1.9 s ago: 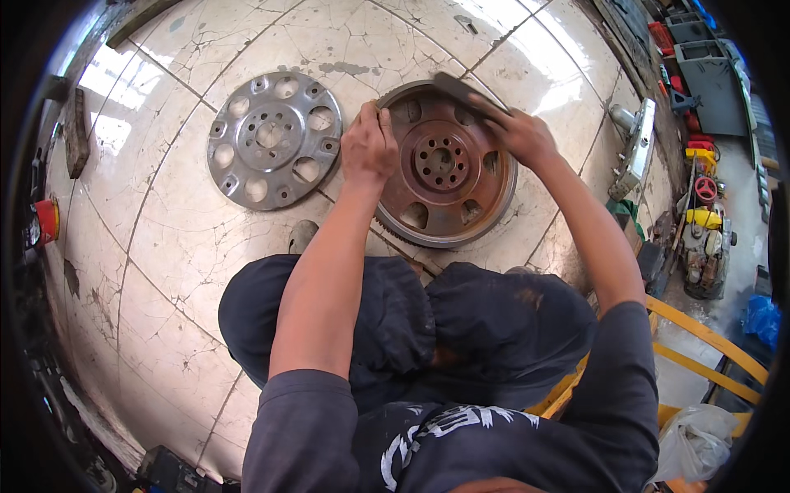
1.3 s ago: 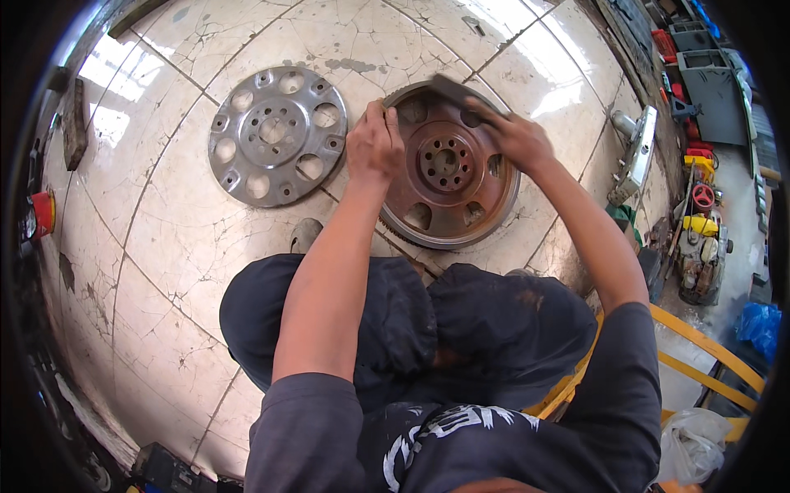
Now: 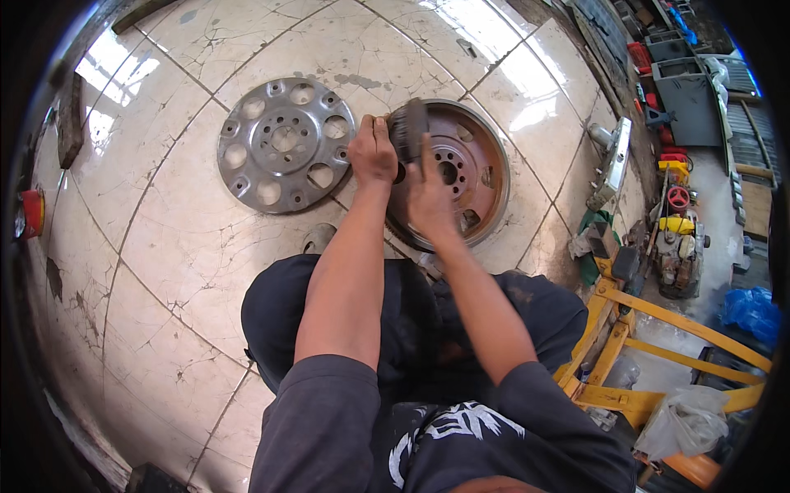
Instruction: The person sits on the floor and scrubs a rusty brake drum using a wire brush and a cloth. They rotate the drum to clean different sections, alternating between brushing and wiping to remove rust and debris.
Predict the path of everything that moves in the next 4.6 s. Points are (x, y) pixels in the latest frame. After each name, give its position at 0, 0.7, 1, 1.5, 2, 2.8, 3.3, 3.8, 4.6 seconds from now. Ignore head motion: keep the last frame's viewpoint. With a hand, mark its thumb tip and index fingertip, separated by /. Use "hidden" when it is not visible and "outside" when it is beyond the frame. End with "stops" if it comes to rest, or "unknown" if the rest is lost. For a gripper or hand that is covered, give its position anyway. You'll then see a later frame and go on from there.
wooden-handled wire brush: (416, 138) (417, 141) (411, 142) (437, 234) (511, 161) (511, 191) (543, 176) (539, 207) (539, 207)
small brown abrasive cloth: hidden hidden hidden hidden hidden hidden hidden (408, 168) (475, 203)
left hand: (376, 116)/(382, 120) (371, 118)/(374, 126) (365, 114)/(370, 121) (370, 113)/(373, 116) (384, 114)/(380, 121) (383, 117)/(377, 123) (372, 103)/(362, 107) (411, 174)/(414, 173) (475, 211)/(470, 197)
right hand: (414, 157)/(434, 129) (410, 167)/(427, 139) (406, 169)/(420, 138) (445, 268)/(445, 227) (523, 189)/(515, 158) (517, 219)/(515, 187) (535, 193)/(553, 177) (504, 207)/(513, 181) (480, 212)/(470, 194)

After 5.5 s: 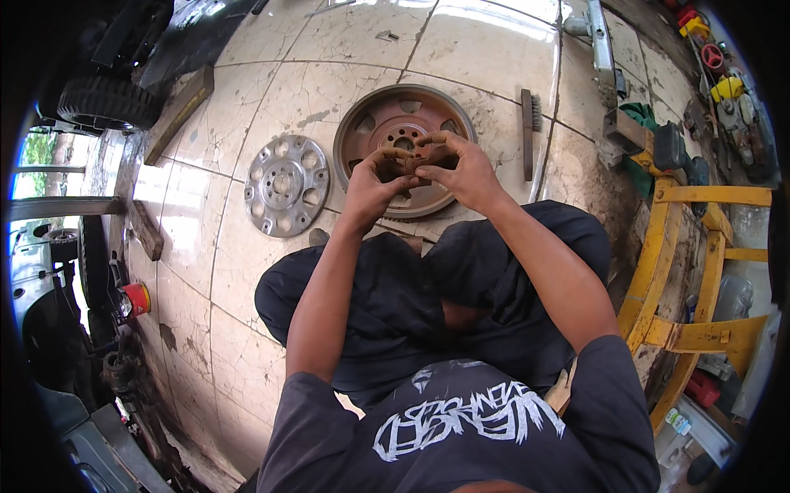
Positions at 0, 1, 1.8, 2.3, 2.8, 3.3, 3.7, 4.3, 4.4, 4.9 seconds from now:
rusty toothed drum (flywheel): (405, 149) (405, 149) (409, 150) (409, 151) (408, 152) (408, 153) (403, 138) (402, 139) (402, 138) (403, 128)
small brown abrasive cloth: (415, 158) (427, 164) (441, 176) (444, 183) (433, 179) (437, 188) (430, 170) (417, 161) (417, 161) (422, 157)
left hand: (416, 180)/(410, 160) (417, 174)/(413, 160) (370, 156)/(335, 148) unknown
right hand: (419, 174)/(416, 152) (430, 174)/(426, 157) (436, 182)/(436, 174) (443, 188)/(439, 181) (430, 183)/(427, 177) (433, 193)/(430, 186) (428, 178)/(426, 169) (417, 171)/(412, 160) (415, 171)/(410, 162) (420, 163)/(415, 154)

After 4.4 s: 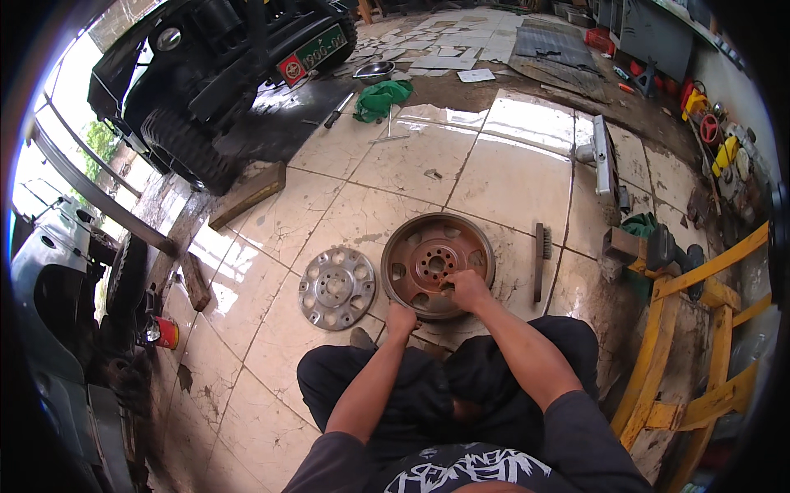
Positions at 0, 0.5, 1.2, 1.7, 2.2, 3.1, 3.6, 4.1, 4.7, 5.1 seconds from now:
small brown abrasive cloth: (447, 285) (451, 282) (463, 279) (455, 281) (454, 281) (455, 281) (455, 281) (458, 290) (457, 288) (454, 282)
left hand: (407, 309)/(402, 302) (401, 290)/(397, 285) (386, 274)/(379, 272) (393, 268)/(383, 272) stops
right hand: (444, 293)/(441, 285) (448, 287)/(445, 279) (458, 284)/(456, 275) (452, 286)/(448, 280) stops

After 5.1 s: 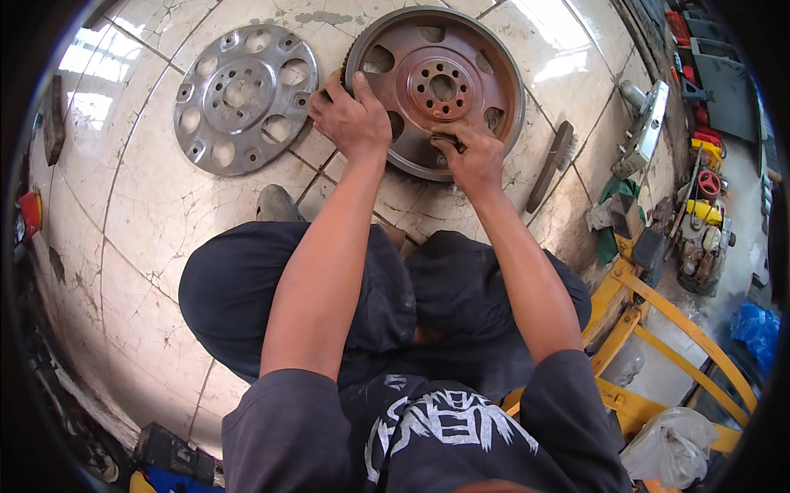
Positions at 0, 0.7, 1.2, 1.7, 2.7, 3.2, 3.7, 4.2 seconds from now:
small brown abrasive cloth: (446, 139) (439, 155) (444, 141) (428, 133) (424, 123) (427, 132) (423, 132) (411, 111)
right hand: (438, 145)/(438, 133) (435, 152)/(432, 143) (437, 145)/(436, 133) (425, 136)/(420, 124) (418, 124)/(419, 114) (424, 130)/(422, 121) (420, 129)/(419, 118) (409, 113)/(412, 103)

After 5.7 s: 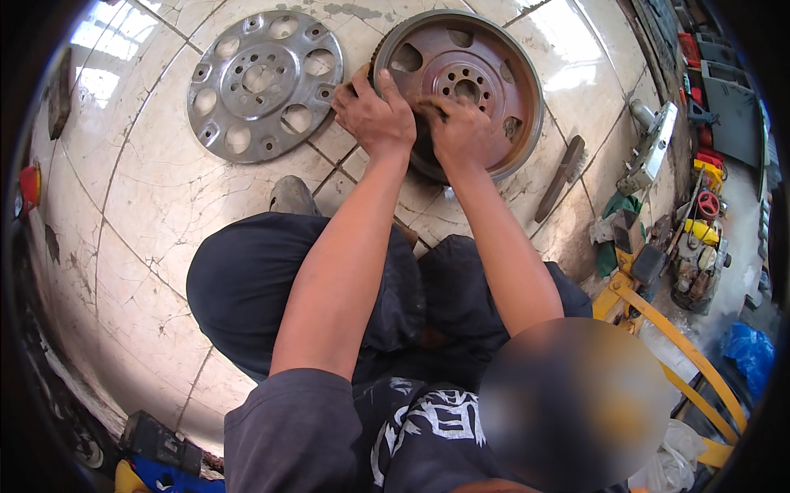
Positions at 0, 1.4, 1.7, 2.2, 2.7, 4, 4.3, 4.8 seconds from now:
small brown abrasive cloth: (428, 110) (475, 146) (450, 153) (455, 156) (440, 126) (435, 138) (451, 151) (436, 147)
left hand: (385, 73)/(361, 71) (413, 72)/(371, 48) (400, 79)/(361, 69) (429, 72)/(373, 69) (425, 67)/(370, 65) (426, 76)/(372, 65) stops
right hand: (421, 108)/(424, 98) (466, 153)/(468, 140) (450, 160)/(448, 146) (443, 158)/(448, 146) (428, 133)/(431, 121) (421, 143)/(424, 132) (436, 153)/(439, 144) (425, 149)/(426, 141)

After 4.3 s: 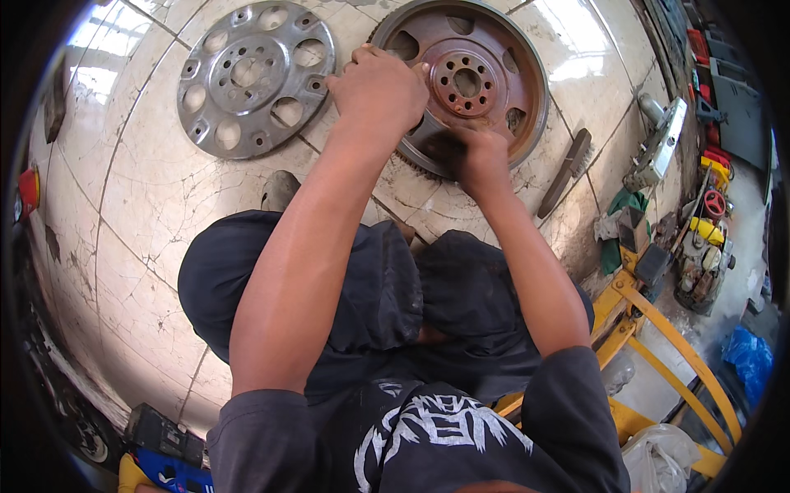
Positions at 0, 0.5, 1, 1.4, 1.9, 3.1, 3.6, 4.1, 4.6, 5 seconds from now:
rusty toothed drum (flywheel): (460, 88) (462, 88) (461, 89) (459, 89) (460, 88) (460, 87) (462, 88) (454, 88) (447, 89) (449, 113)
small brown abrasive cloth: (449, 143) (434, 140) (449, 155) (450, 149) (451, 146) (425, 149) (407, 142) (410, 147) (391, 140) (409, 177)
left hand: (420, 65)/(362, 50) (420, 65)/(362, 50) (418, 64)/(360, 56) (410, 66)/(354, 52) (409, 55)/(360, 57) (393, 71)/(352, 96) (390, 69)/(351, 98) (367, 60)/(348, 49) (357, 79)/(339, 73) (365, 106)/(340, 123)
right hand: (434, 146)/(437, 136) (422, 141)/(424, 133) (444, 157)/(439, 147) (437, 150)/(441, 141) (440, 156)/(438, 144) (419, 156)/(418, 142) (408, 144)/(405, 134) (423, 151)/(408, 141) (406, 148)/(395, 131) (412, 182)/(402, 173)

